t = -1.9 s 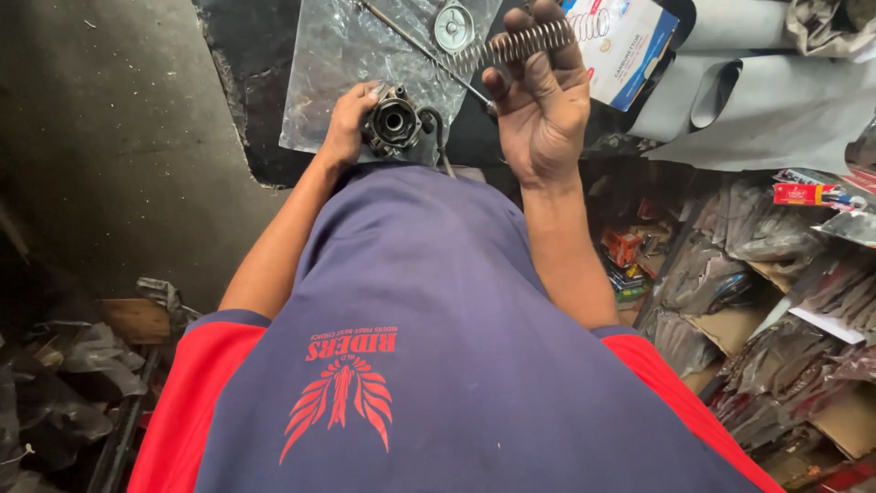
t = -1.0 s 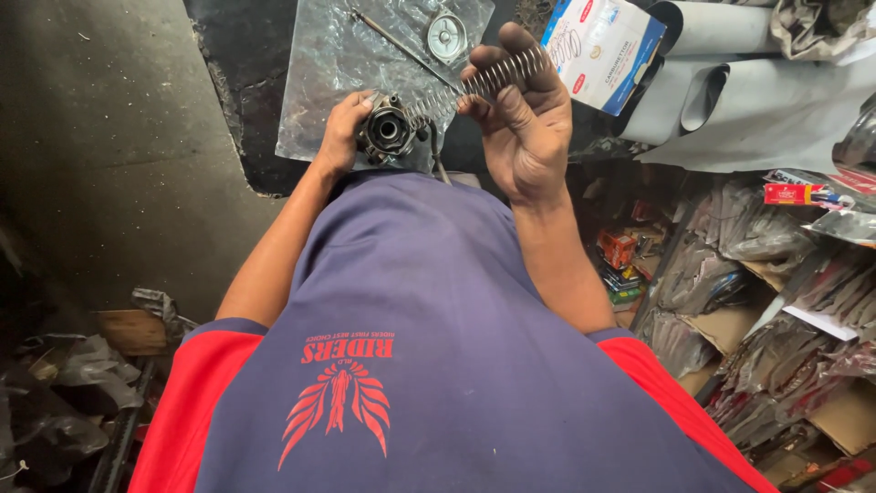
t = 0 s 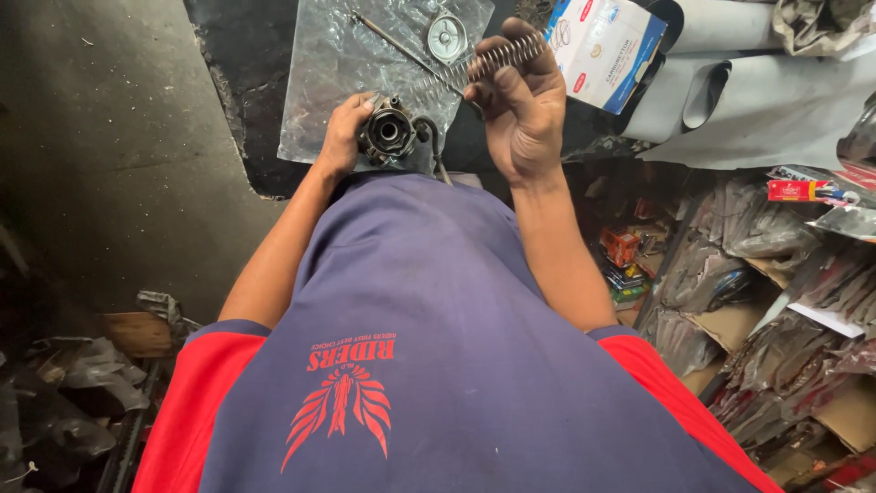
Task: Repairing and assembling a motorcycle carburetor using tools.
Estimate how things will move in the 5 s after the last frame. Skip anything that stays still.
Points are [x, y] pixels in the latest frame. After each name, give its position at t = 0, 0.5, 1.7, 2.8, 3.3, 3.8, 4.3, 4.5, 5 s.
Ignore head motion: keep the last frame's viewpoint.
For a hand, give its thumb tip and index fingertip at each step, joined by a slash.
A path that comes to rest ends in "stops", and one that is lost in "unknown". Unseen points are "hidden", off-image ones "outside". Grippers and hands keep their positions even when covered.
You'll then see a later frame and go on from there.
metal carburetor body: [389, 133] [386, 137] [380, 143] [386, 141] [394, 136] [394, 136] [399, 136] [393, 132] [385, 112]
long coil spring: [478, 68] [469, 50] [414, 54] [407, 48] [399, 38] stops
black diaphragm slide: [389, 131] [386, 135] [380, 142] [387, 140] [393, 135] [397, 134] [399, 133] [395, 129] [387, 105]
grey rubber hose with metal fitting: [435, 142] [433, 142] [428, 148] [433, 147] [438, 141] [443, 153] [448, 166] [451, 171] [445, 161]
left hand: [366, 104]/[383, 99] [363, 109]/[378, 104] [358, 114]/[374, 108] [363, 114]/[378, 109] [366, 111]/[383, 104] [368, 110]/[389, 108] [373, 110]/[391, 106] [368, 104]/[387, 106] [361, 79]/[376, 93]
right hand: [505, 74]/[511, 29] [466, 59]/[477, 38] [430, 74]/[441, 34] [425, 76]/[438, 63] [436, 95]/[437, 80] [410, 129]/[411, 112] [413, 124]/[417, 115] [414, 117]/[417, 110] [410, 120]/[403, 106]

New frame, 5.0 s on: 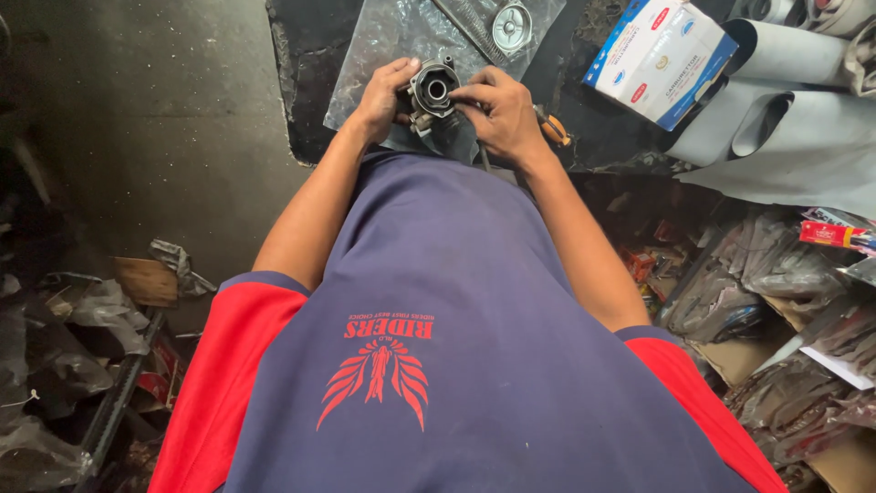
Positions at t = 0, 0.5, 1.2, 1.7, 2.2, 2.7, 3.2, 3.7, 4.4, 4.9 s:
metal carburetor body: [434, 96] [434, 93] [434, 94] [436, 93] [436, 95] [441, 95] [445, 96] [445, 100] [446, 98] [447, 112]
black diaphragm slide: [437, 89] [434, 88] [434, 91] [434, 90] [431, 93] [439, 91] [443, 95] [448, 94] [493, 52] [458, 29]
grey rubber hose with metal fitting: [483, 153] [484, 148] [482, 145] [481, 131] [484, 146] [484, 144] [486, 136] [486, 130] [487, 115] [488, 125]
left hand: [414, 59]/[426, 75] [415, 56]/[428, 71] [415, 57]/[428, 74] [413, 56]/[427, 72] [417, 60]/[427, 77] [423, 60]/[430, 79] [427, 60]/[432, 81] [432, 65]/[429, 86] [427, 62]/[430, 83] [428, 80]/[442, 79]
right hand: [458, 107]/[454, 92] [454, 104]/[450, 90] [454, 102]/[449, 92] [461, 74]/[460, 64] [452, 75]/[458, 73] [465, 76]/[470, 73] [470, 77]/[476, 74] [478, 76]/[482, 76] [536, 41]/[521, 41] [494, 22]/[491, 32]

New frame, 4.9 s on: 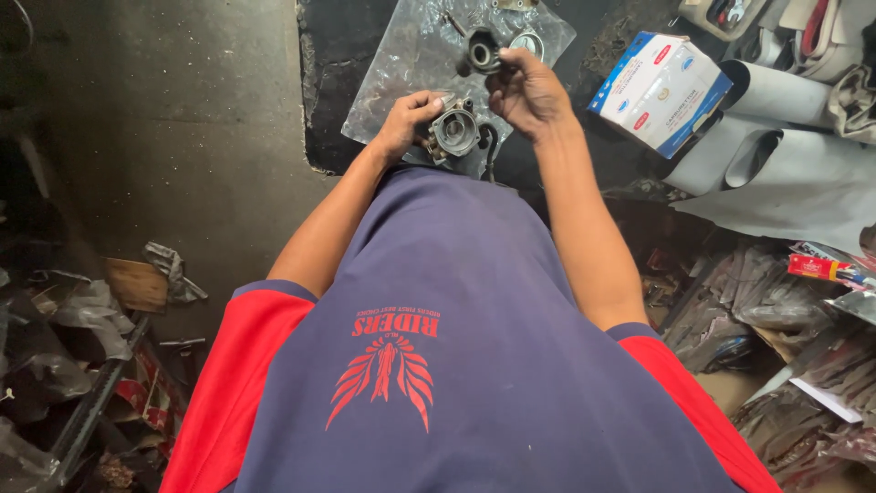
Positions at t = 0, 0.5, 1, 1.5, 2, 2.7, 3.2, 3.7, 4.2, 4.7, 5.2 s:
metal carburetor body: [454, 131] [453, 140] [451, 144] [450, 133] [433, 129] [474, 145] [509, 210] [502, 216] [494, 209] [493, 187] [478, 176]
black diaphragm slide: [480, 53] [419, 57] [422, 58] [426, 52] stops
grey rubber hose with metal fitting: [493, 147] [492, 151] [491, 157] [491, 149] [480, 144] [525, 150] [559, 207] [554, 203] [550, 198] [545, 193] [530, 189]
left hand: [439, 100]/[451, 100] [436, 110]/[431, 125] [437, 115]/[435, 129] [431, 106]/[440, 116] [414, 96]/[416, 104] [450, 98]/[448, 109] [488, 168]/[472, 163] [492, 173]/[454, 169] [473, 165]/[448, 171] [461, 137]/[455, 138] [441, 126]/[446, 123]
right hand: [505, 51]/[501, 60] [444, 56]/[449, 65] [446, 57]/[446, 68] [522, 89]/[515, 96] [632, 240]/[710, 221] [746, 473]/outside [632, 240]/[671, 151] [569, 179]/[501, 179] [556, 167]/[495, 177] [522, 227]/[516, 137] [491, 226]/[507, 127]

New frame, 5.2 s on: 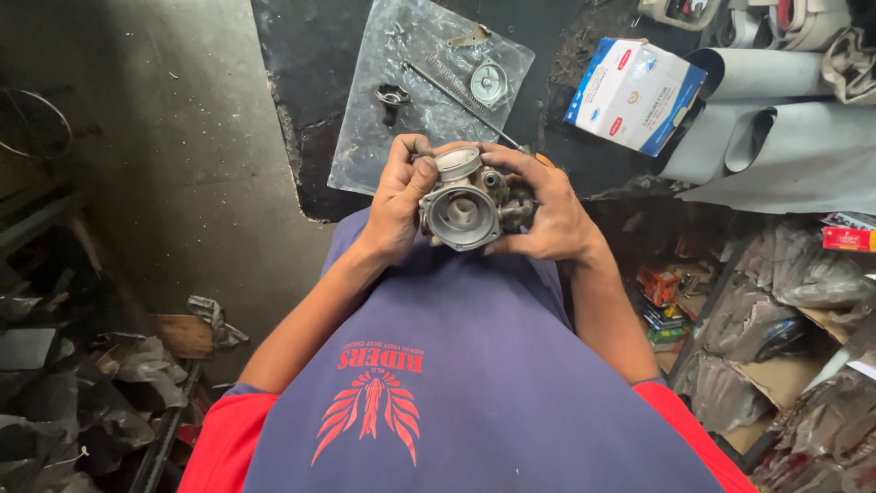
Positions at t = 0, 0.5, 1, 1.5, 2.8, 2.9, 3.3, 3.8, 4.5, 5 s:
metal carburetor body: [464, 205] [469, 193] [435, 183] [409, 189] [423, 198] [420, 194] [426, 195] [421, 190] [445, 188] [456, 183]
grey rubber hose with metal fitting: [517, 211] [523, 204] [496, 205] [477, 213] [489, 164] [485, 160] [462, 147] [463, 163] [517, 194] [515, 120]
left hand: [421, 164]/[428, 159] [422, 174]/[426, 119] [411, 209]/[444, 129] [374, 213]/[418, 133] [431, 261]/[428, 151] [433, 258]/[423, 147] [455, 244]/[421, 153] [441, 238]/[416, 155] [408, 234]/[438, 120] [446, 248]/[433, 120]
right hand: [484, 253]/[484, 156] [479, 235]/[488, 150] [467, 248]/[480, 151] [511, 219]/[498, 171] [479, 238]/[481, 219] [470, 238]/[474, 216] [465, 222]/[467, 204] [449, 211]/[452, 204] [455, 274]/[481, 166] [475, 242]/[481, 151]

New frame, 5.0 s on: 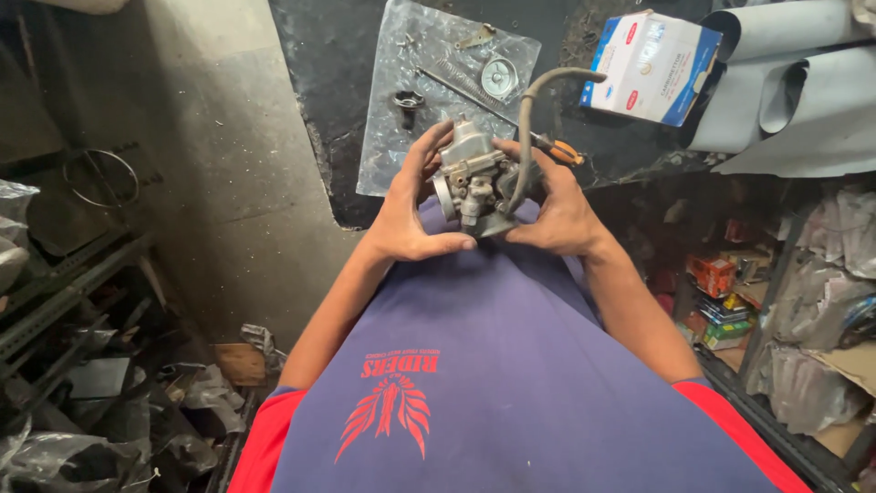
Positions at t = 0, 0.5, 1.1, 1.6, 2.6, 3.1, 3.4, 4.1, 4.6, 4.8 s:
metal carburetor body: [475, 181] [475, 202] [488, 215] [523, 219] [535, 216] [530, 211] [525, 208] [521, 211] [528, 214] [531, 213]
grey rubber hose with metal fitting: [527, 110] [509, 120] [511, 137] [538, 138] [549, 139] [538, 135] [523, 133] [511, 138] [520, 136] [521, 136]
small steel wrench: hidden hidden hidden hidden [629, 260] [603, 271] [586, 278] [582, 265] [612, 204] [603, 174]
left hand: [471, 246]/[445, 121] [475, 259]/[476, 145] [488, 262]/[482, 167] [540, 267]/[507, 165] [556, 239]/[517, 167] [556, 231]/[510, 167] [551, 224]/[499, 167] [548, 224]/[488, 171] [556, 232]/[496, 175] [564, 236]/[499, 170]
right hand: [501, 238]/[497, 146] [493, 247]/[491, 156] [674, 5]/outside outside [627, 260]/[656, 259] [605, 273]/[634, 287] [591, 290]/[602, 305] [586, 275]/[599, 285] [615, 199]/[628, 187] [604, 174]/[603, 159]

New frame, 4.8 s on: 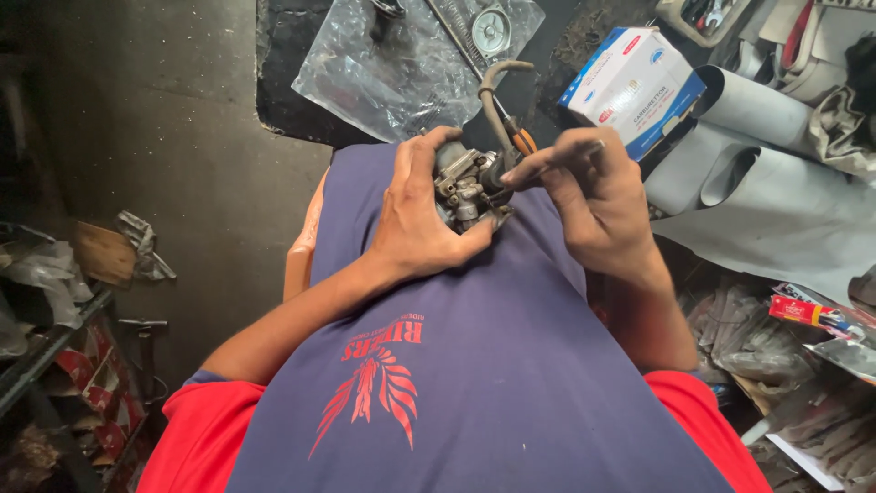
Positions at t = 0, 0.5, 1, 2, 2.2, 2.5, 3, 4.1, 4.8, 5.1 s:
metal carburetor body: [468, 183] [473, 174] [485, 174] [461, 173] [463, 173] [465, 185] [471, 204] [458, 169] [426, 135] [420, 130]
grey rubber hose with metal fitting: [487, 100] [502, 106] [525, 125] [504, 183] [497, 198] [494, 210] [502, 226] [552, 248] [505, 157] [500, 167]
small steel wrench: [547, 167] [545, 125] [559, 133] [559, 163] [559, 169] [559, 177] [569, 208] hidden hidden hidden
left hand: [490, 219]/[453, 127] [496, 212]/[464, 120] [500, 228]/[483, 120] [469, 208]/[477, 126] [468, 210]/[480, 130] [465, 233]/[485, 143] [464, 238]/[504, 173] [446, 200]/[485, 128] [423, 158]/[435, 91] [416, 150]/[426, 90]
right hand: [549, 168]/[553, 151] [550, 114]/[559, 97] [558, 126]/[575, 114] [502, 193]/[539, 152] [494, 203]/[538, 173] [492, 224]/[529, 195] [496, 239]/[539, 228] [566, 195]/[574, 199] [525, 100]/[537, 103] [511, 118]/[513, 115]

